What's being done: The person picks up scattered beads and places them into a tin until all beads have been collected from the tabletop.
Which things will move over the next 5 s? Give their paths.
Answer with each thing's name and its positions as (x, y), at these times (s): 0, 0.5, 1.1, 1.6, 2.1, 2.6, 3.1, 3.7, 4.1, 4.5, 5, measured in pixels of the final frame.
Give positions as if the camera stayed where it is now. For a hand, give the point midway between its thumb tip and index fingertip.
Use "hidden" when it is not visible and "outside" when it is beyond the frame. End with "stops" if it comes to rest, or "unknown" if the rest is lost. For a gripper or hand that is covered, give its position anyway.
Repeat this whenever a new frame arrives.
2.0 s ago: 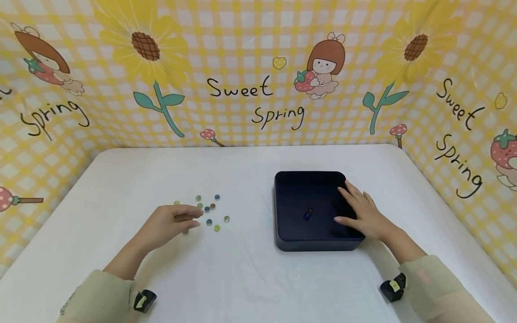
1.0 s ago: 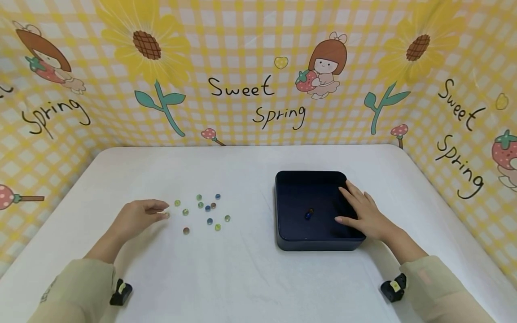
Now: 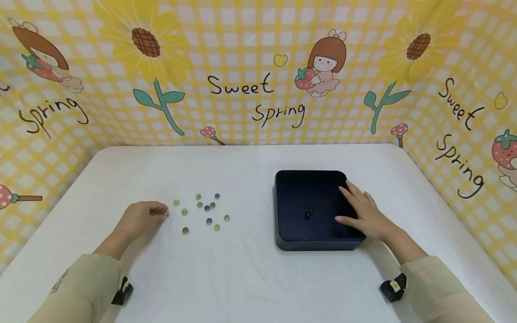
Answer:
yellow-green glass bead: (166, 214) (166, 216) (162, 212) (166, 213) (188, 216) (209, 212) (231, 207) (259, 204) (273, 203) (287, 204) (302, 202)
left hand: (160, 213) (160, 214) (156, 210) (161, 211) (182, 216) (201, 212) (224, 209) (250, 204) (264, 203) (278, 204) (293, 203)

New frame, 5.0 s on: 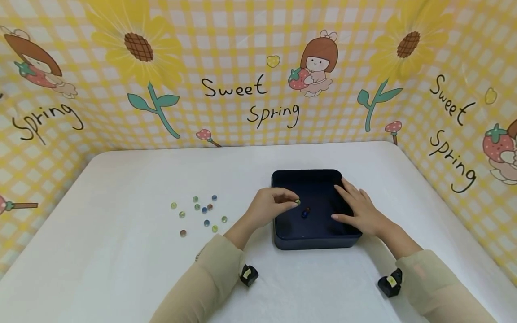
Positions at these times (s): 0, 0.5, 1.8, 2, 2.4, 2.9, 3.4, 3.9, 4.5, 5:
left hand: (288, 202) (296, 197) (297, 205) (296, 206) (294, 207) (295, 206) (299, 197) (296, 200) (280, 211) (254, 209)

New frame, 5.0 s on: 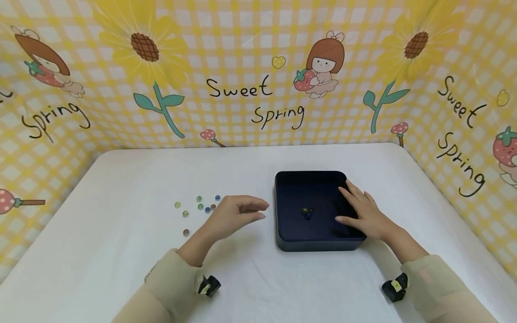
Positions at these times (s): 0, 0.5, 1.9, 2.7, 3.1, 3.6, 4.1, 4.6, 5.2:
yellow-green glass bead: (177, 205) (177, 205) (177, 205) (177, 204) (178, 205) (176, 203) (179, 194) (209, 191) (259, 192)
left hand: (258, 210) (224, 205) (168, 200) (170, 203) (170, 203) (170, 202) (174, 193) (203, 191) (250, 193)

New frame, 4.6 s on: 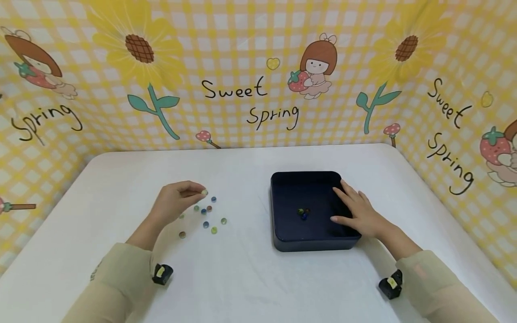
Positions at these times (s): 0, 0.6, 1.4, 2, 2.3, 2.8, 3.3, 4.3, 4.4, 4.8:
yellow-green glass bead: (204, 192) (254, 193) (291, 194) (305, 193) (307, 194) (305, 201) (303, 206) stops
left hand: (198, 192) (246, 194) (283, 194) (297, 192) (299, 193) (298, 200) (295, 203) (299, 189) (299, 190) (292, 194)

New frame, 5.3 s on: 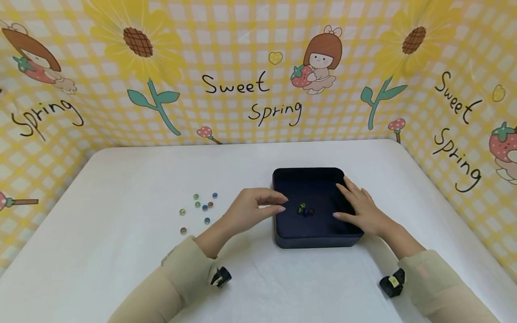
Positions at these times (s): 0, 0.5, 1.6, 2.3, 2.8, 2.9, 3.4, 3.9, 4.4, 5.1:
green glass bead: (183, 212) (183, 212) (183, 212) (183, 212) (183, 213) (182, 212) (183, 213) (183, 211) (192, 206) (236, 205)
left hand: (276, 204) (248, 206) (184, 205) (176, 207) (176, 211) (176, 211) (177, 211) (176, 211) (187, 206) (228, 205)

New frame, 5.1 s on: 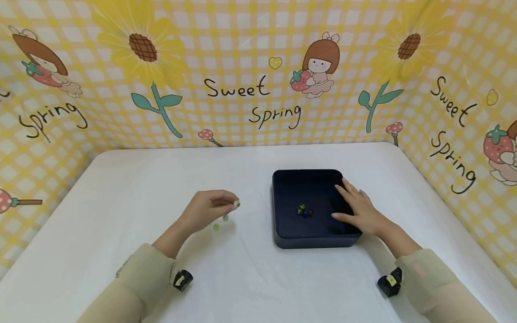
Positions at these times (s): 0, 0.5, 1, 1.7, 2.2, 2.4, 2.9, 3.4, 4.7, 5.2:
green glass bead: (237, 204) (266, 200) (290, 200) (308, 194) (313, 197) (312, 200) hidden hidden (310, 208) (310, 208)
left hand: (229, 204) (258, 202) (282, 201) (299, 194) (304, 197) (303, 200) (304, 205) (305, 206) (295, 199) (276, 204)

